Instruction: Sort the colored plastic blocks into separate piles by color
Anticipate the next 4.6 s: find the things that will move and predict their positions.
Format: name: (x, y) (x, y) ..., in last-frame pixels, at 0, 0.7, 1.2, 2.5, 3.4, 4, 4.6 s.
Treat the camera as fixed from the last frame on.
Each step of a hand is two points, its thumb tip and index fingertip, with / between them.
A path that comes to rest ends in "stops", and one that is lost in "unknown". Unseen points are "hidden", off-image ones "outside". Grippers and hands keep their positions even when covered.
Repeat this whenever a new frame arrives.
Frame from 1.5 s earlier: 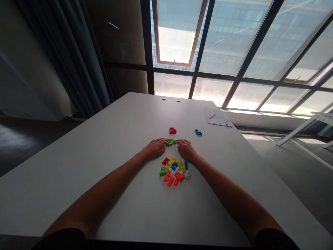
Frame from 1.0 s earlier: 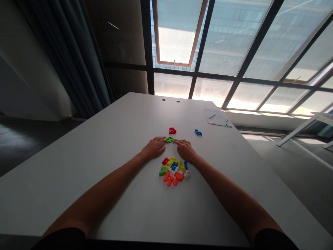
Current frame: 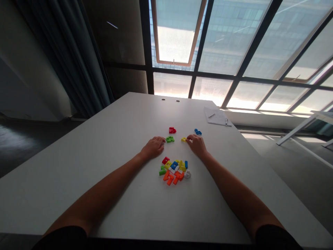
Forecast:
yellow plastic block: (184, 140) (185, 132) stops
yellow plastic block: (181, 163) (181, 163) (179, 159) (186, 137) (186, 133) stops
blue plastic block: (174, 165) (174, 165) (174, 165) (174, 165) (174, 165) (174, 165) (181, 150)
right hand: (187, 139)/(186, 140) (184, 141)/(183, 135) (181, 161)/(177, 157) (189, 139)/(187, 137) (187, 140)/(186, 134) (183, 146)/(181, 146) (183, 149)/(181, 148)

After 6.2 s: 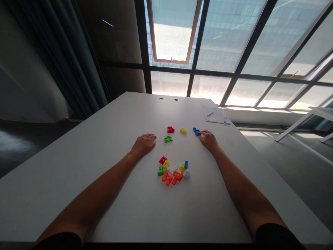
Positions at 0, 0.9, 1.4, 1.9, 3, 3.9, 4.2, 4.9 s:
blue plastic block: (186, 165) (186, 165) (190, 158) (196, 138) (197, 131) stops
right hand: (200, 137)/(198, 133) (197, 138)/(196, 138) (193, 160)/(190, 156) (198, 140)/(198, 138) (192, 135)/(193, 131) (184, 164)/(178, 163) (187, 162)/(180, 158) (185, 166)/(182, 164)

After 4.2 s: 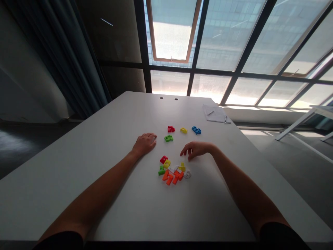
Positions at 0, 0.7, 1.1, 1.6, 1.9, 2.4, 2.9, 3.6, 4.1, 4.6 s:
yellow plastic block: (182, 167) (183, 166) (184, 138) (183, 134) stops
white plastic block: (176, 167) (176, 167) (176, 167) (176, 167) (176, 167) (176, 167) (176, 167) (176, 167) (175, 167) (200, 142)
right hand: (188, 161)/(181, 157) (186, 165)/(183, 163) (187, 139)/(187, 138) (185, 140)/(183, 136) (183, 139)/(183, 132) (185, 139)/(185, 131) (184, 139)/(183, 134) (186, 142)/(184, 137) (179, 167)/(174, 167) (201, 141)/(200, 140)

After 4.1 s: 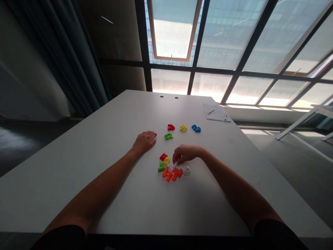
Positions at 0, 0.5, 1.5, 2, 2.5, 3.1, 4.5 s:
white plastic block: (175, 165) (200, 140) stops
white plastic block: (187, 172) (187, 172) (199, 157) (206, 142) (205, 142) (203, 138) (203, 140)
white plastic block: (171, 167) (171, 167) (171, 167) (171, 167) (171, 167) (171, 167) (179, 155)
right hand: (178, 165)/(174, 164) (200, 139)/(200, 139) (202, 157)/(198, 155) (209, 140)/(207, 141) (207, 144)/(205, 141) (205, 142)/(201, 135) (180, 158)/(180, 156)

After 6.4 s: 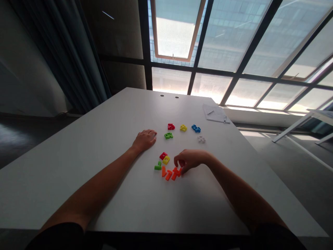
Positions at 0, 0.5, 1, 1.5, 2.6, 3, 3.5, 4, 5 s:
orange plastic block: (180, 172) (185, 143) (185, 140) (185, 137) stops
yellow square block: (166, 160) (166, 160) (166, 160) (166, 160) (166, 160) (167, 160) (183, 141) (189, 130) (187, 128)
right hand: (181, 177)/(178, 169) (185, 145)/(185, 142) (185, 142)/(184, 140) (189, 138)/(186, 135) (180, 143)/(177, 142) (171, 162)/(167, 162) (183, 144)/(182, 140) (189, 132)/(189, 126) (188, 129)/(188, 125)

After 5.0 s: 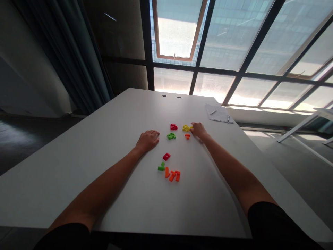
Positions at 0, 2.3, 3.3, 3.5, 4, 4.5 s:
orange L-shaped block: (178, 176) (178, 176) (191, 142) (191, 143) (187, 144) (186, 139)
right hand: (191, 129)/(191, 125) (201, 130)/(194, 126) (191, 144)/(192, 141) (189, 144)/(192, 144) (189, 145)/(188, 145) (186, 141)/(186, 141)

